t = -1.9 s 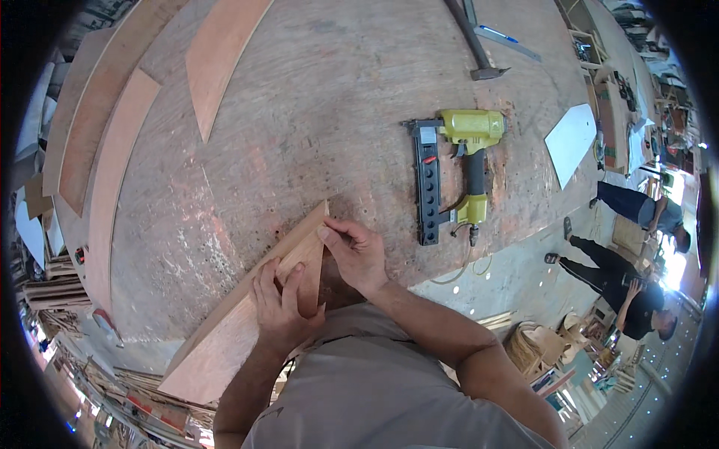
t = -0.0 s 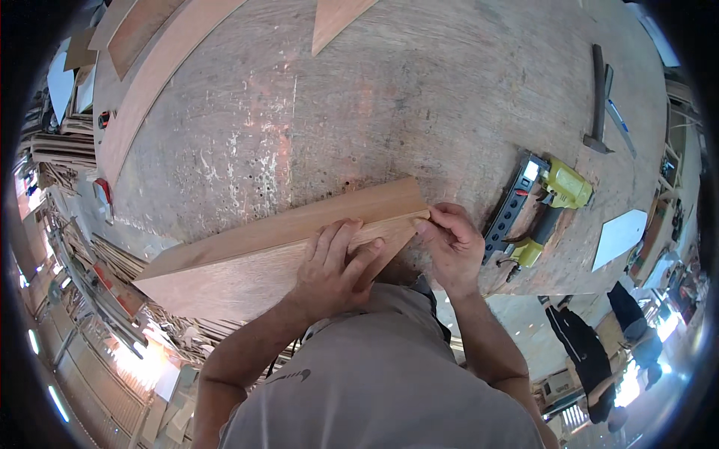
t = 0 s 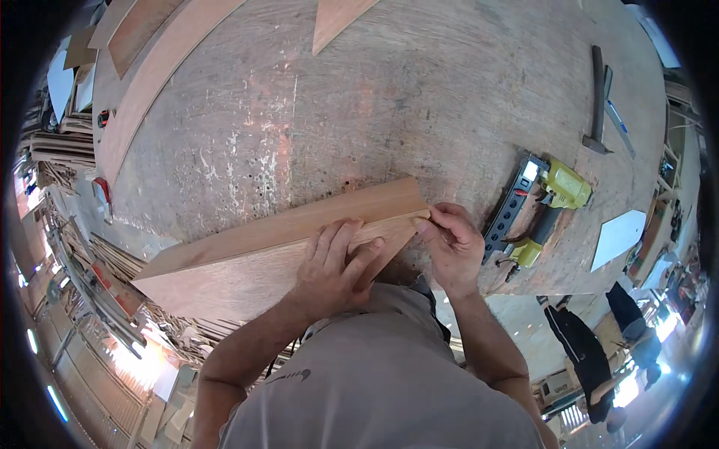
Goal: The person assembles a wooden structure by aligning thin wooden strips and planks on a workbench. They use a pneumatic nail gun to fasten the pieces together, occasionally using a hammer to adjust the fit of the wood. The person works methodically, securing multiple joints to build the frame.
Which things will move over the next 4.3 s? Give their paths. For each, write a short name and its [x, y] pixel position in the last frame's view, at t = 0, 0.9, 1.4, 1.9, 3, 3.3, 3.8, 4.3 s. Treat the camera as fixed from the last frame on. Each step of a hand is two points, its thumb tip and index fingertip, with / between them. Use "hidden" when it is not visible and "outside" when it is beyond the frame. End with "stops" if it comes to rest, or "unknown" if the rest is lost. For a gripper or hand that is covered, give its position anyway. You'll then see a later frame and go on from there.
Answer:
L-shaped plywood plank assembly: [275, 256] [266, 260] [264, 262] [262, 259] [264, 260] [263, 260] [254, 260] [247, 287]
yellow-green pneumatic nail gun: [539, 209] [536, 213] [513, 311] [497, 314] [489, 315] [494, 314] [525, 266] [501, 234]
left hand: [362, 278]/[382, 241] [373, 275]/[384, 243] [375, 281]/[390, 239] [379, 279]/[392, 237] [378, 281]/[392, 237] [378, 282]/[392, 237] [373, 281]/[388, 237] [369, 274]/[378, 227]
right hand: [420, 228]/[429, 211] [537, 220]/[547, 211] [479, 351]/[504, 327] [468, 348]/[485, 329] [457, 346]/[475, 335] [459, 347]/[478, 331] [526, 270]/[537, 259] [434, 221]/[445, 205]

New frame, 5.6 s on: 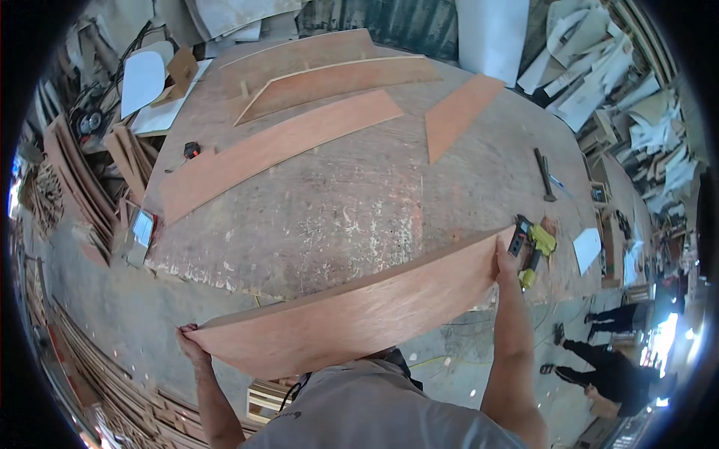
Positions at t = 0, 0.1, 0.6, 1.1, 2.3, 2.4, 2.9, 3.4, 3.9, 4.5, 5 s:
L-shaped plywood plank assembly: [357, 314] [353, 312] [365, 270] [468, 209] [485, 191] [486, 191] [486, 191] [493, 186] [498, 186] [487, 186] [481, 187]
dark claw hammer: [545, 177] [545, 177] [545, 177] [545, 177] [545, 177] [545, 177] [545, 177] [545, 177] [545, 177] [545, 177] [543, 194]
left hand: [176, 327]/[188, 329] [175, 330]/[187, 334] [157, 326]/[169, 325] [326, 254]/[332, 243] [396, 234]/[395, 218] [399, 234]/[398, 220] [400, 233]/[399, 222] [392, 240]/[393, 232] [381, 232]/[379, 225] [371, 226]/[372, 229] [361, 218]/[361, 221]
right hand: [498, 240]/[497, 250] [491, 245]/[493, 254] [495, 186]/[494, 182] [463, 228]/[461, 223] [508, 196]/[500, 195] [508, 195]/[499, 193] [507, 197]/[500, 195] [433, 240]/[434, 209] [405, 238]/[404, 216] [544, 212]/[546, 209] [538, 205]/[538, 206]

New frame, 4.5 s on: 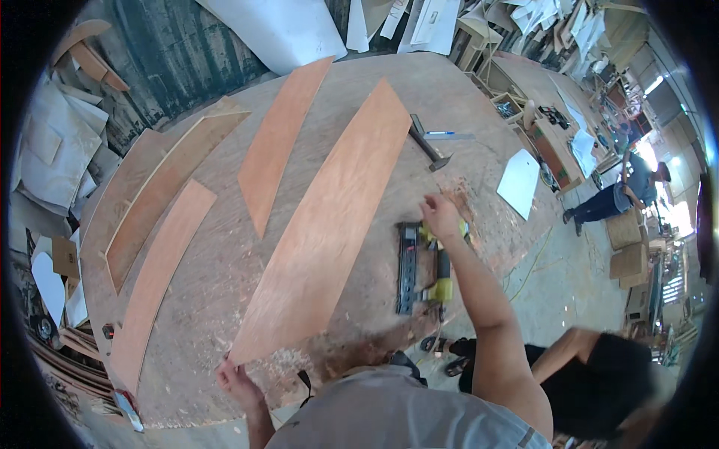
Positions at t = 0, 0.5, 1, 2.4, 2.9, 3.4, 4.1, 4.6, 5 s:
L-shaped plywood plank assembly: [326, 224] [319, 231] [300, 254] [266, 323] [267, 317] [266, 319] [265, 311] [258, 309] [250, 315]
dark claw hammer: [425, 146] [428, 153] [358, 270] [335, 287] [267, 398] [260, 389] [263, 378] [220, 369] [230, 359]
left hand: [222, 364]/[227, 362] [212, 360]/[216, 359] [223, 353]/[227, 351] [330, 295]/[350, 291] [258, 397]/[261, 389] [246, 391]/[255, 385] [238, 381]/[253, 375] [216, 365]/[201, 368] [242, 347]/[231, 341]
right hand: [420, 205]/[423, 196] [429, 169]/[430, 169] [362, 285]/[366, 279] [261, 349]/[239, 337] [264, 346]/[240, 333] [264, 346]/[241, 333] [263, 340]/[240, 329] [259, 339]/[237, 329] [256, 343]/[234, 333]

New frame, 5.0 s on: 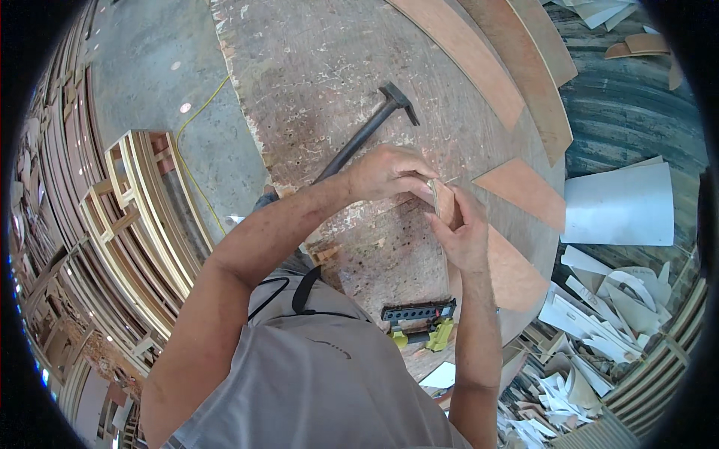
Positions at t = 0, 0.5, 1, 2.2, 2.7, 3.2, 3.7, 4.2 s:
dark claw hammer: [365, 132] [365, 132] [365, 132] [365, 132] [365, 132] [362, 131] [356, 182] [362, 191]
left hand: [424, 190]/[433, 177] [426, 187]/[432, 176] [417, 194]/[423, 197] [416, 200]/[426, 184] [422, 191]/[432, 176] [369, 138]/[368, 116] [365, 175]/[372, 162] [375, 190]/[380, 189]
right hand: [432, 216]/[448, 190] [433, 217]/[448, 187] [422, 235]/[442, 204] [427, 228]/[448, 194] [433, 223]/[452, 187] [434, 219]/[451, 187] [434, 214]/[452, 184] [437, 214]/[454, 185]

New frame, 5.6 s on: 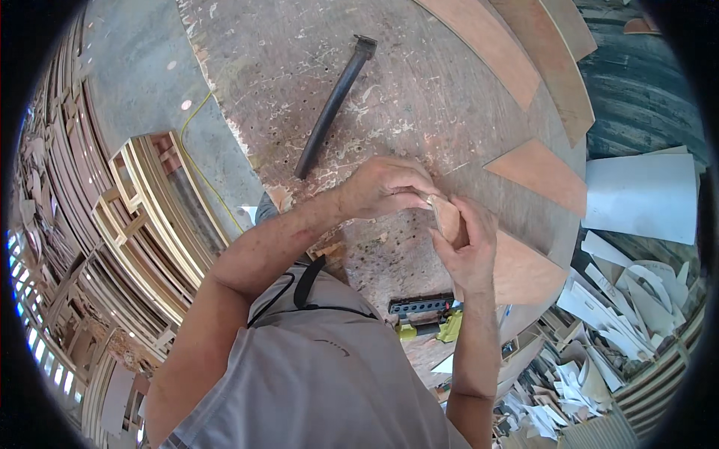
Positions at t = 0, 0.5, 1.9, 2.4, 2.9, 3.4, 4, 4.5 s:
L-shaped plywood plank assembly: [502, 256] [501, 236] [502, 241] [504, 242] [507, 246] [500, 249] [493, 256] [489, 251]
yellow-green pneumatic nail gun: [428, 319] [428, 319] [428, 319] [428, 319] [428, 319] [428, 319] [437, 322] [527, 355]
left hand: [424, 208]/[435, 194] [414, 216]/[426, 198] [434, 237]/[419, 189] [431, 239]/[397, 203] [446, 231]/[440, 249] [442, 229]/[433, 252] [434, 241]/[424, 261] [440, 247]/[425, 270]
right hand: [436, 234]/[457, 201] [432, 241]/[448, 211] [436, 243]/[447, 209] [436, 239]/[448, 206] [431, 245]/[449, 206] [484, 338]/[482, 342] [439, 324]/[432, 318] [478, 398]/[491, 382]

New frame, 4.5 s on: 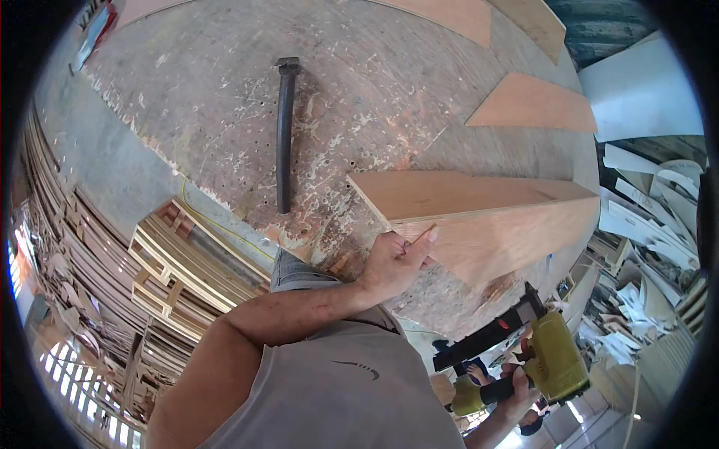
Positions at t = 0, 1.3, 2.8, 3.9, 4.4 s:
L-shaped plywood plank assembly: [489, 219] [481, 211] [461, 226] [430, 249] [436, 247]
yellow-green pneumatic nail gun: [519, 361] [439, 301] [476, 314] stops
left hand: [433, 234]/[428, 259] [425, 251]/[431, 250] [302, 242]/[316, 236] [466, 272]/[460, 240] [467, 256]/[462, 241]
right hand: [519, 371]/[533, 348] [437, 363]/[454, 340] [501, 259]/[490, 243] [457, 304]/[444, 286] [459, 305]/[443, 288]

